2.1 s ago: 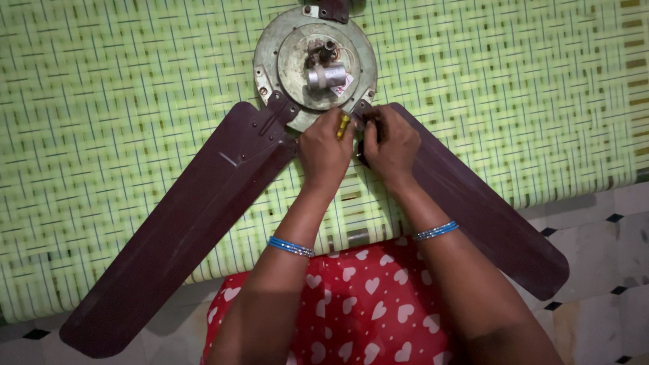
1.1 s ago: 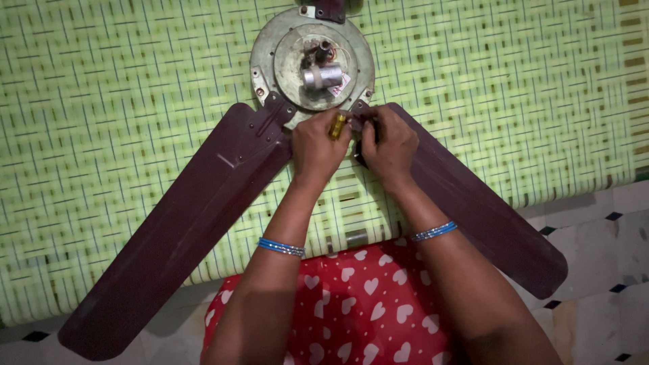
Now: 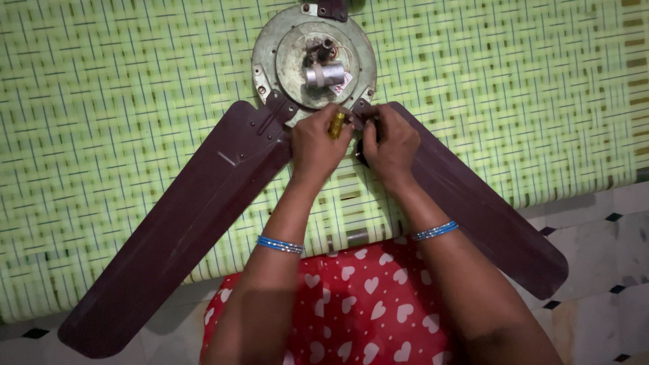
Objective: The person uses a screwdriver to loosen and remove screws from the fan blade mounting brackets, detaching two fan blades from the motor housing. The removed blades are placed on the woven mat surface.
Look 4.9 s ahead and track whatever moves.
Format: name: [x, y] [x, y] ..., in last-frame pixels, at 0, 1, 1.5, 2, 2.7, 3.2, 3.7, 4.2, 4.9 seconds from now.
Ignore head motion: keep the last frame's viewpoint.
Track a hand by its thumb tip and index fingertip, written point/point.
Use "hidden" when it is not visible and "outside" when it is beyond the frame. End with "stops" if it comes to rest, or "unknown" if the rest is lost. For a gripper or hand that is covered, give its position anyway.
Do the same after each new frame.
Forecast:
yellow-handled screwdriver: [337, 125] [339, 124] [341, 124] [340, 123] [339, 125] [337, 124] [342, 125] [344, 124] [324, 118]
left hand: [352, 126]/[343, 114] [353, 121]/[341, 117] [354, 122]/[342, 115] [353, 121]/[346, 111] [353, 124]/[348, 112] [352, 124]/[342, 116] [354, 121]/[343, 117] [353, 118]/[341, 108] [344, 115]/[344, 110]
right hand: [370, 118]/[369, 113] [370, 119]/[369, 114] [369, 119]/[369, 114] [369, 120]/[370, 115] [369, 119]/[370, 114] [370, 119]/[369, 113] [369, 119]/[369, 113] [370, 120]/[369, 113] [381, 106]/[378, 96]

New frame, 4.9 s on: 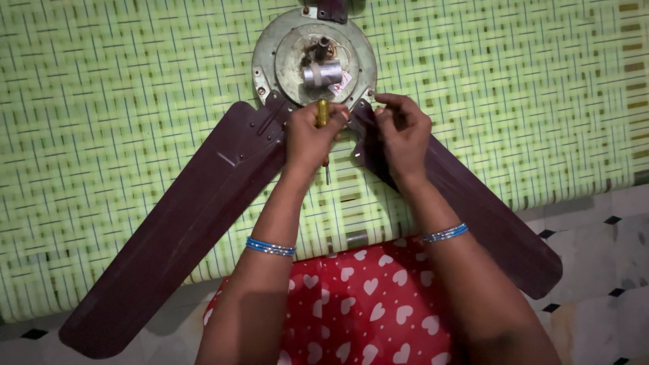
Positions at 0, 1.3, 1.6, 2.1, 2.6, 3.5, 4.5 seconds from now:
yellow-handled screwdriver: [323, 120] [220, 95] [258, 100] [266, 103] [264, 102] [242, 99] [303, 94]
maroon fan blade: [173, 228] [173, 228] [173, 228] [172, 229] [165, 232] [154, 235] [163, 227]
maroon fan blade: [467, 202] [466, 202] [466, 202] [465, 201] [498, 184] [504, 152] [504, 152]
left hand: [344, 116]/[344, 111] [256, 88]/[235, 83] [294, 129]/[258, 89] [291, 133]/[265, 81] [273, 122]/[262, 77] [241, 103]/[235, 81] [333, 87]/[306, 64]
right hand: [381, 108]/[377, 97] [410, 92]/[399, 106] [379, 105]/[380, 109] [352, 141]/[370, 98] [374, 130]/[363, 111] [391, 110]/[391, 86] [373, 117]/[366, 105]

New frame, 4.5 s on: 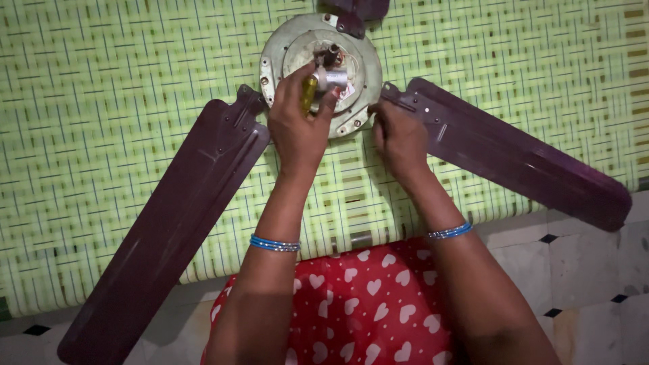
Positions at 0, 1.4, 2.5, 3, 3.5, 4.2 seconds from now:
yellow-handled screwdriver: [308, 95] [283, 94] [283, 89] [282, 90] [274, 88] [302, 96]
round fan motor housing with attached blade: [321, 76] [316, 83] [319, 85] [316, 87] [312, 88] [310, 89]
left hand: [339, 89]/[312, 66] [307, 87]/[275, 71] [313, 89]/[278, 69] [321, 95]/[278, 74] [316, 87]/[276, 72] [337, 105]/[294, 66]
right hand: [378, 120]/[371, 108] [376, 113]/[370, 124] [365, 135]/[355, 131] [339, 160]/[324, 146] [324, 164]/[307, 148] [384, 131]/[385, 90]

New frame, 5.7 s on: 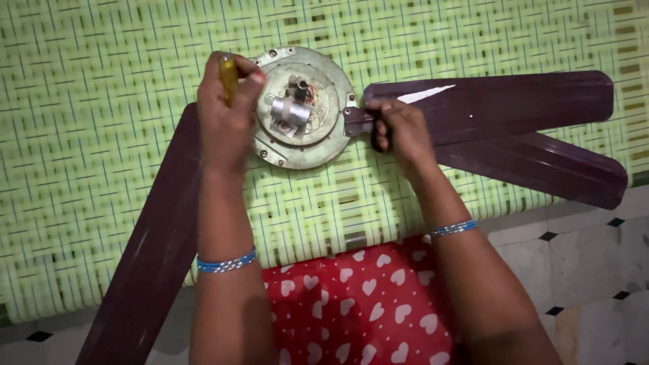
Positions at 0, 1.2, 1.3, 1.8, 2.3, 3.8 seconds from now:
yellow-handled screwdriver: [229, 83] [384, 109] [379, 114] [408, 88] [399, 106] [392, 112]
left hand: [261, 74]/[253, 77] [345, 120]/[349, 126] [345, 117]/[344, 119] [350, 113]/[366, 114] [294, 81]/[274, 75] [302, 81]/[290, 83]
right hand: [386, 107]/[371, 106] [393, 105]/[380, 120] [388, 111]/[374, 124] [411, 89]/[399, 94] [390, 106]/[389, 107] [376, 118]/[378, 110]

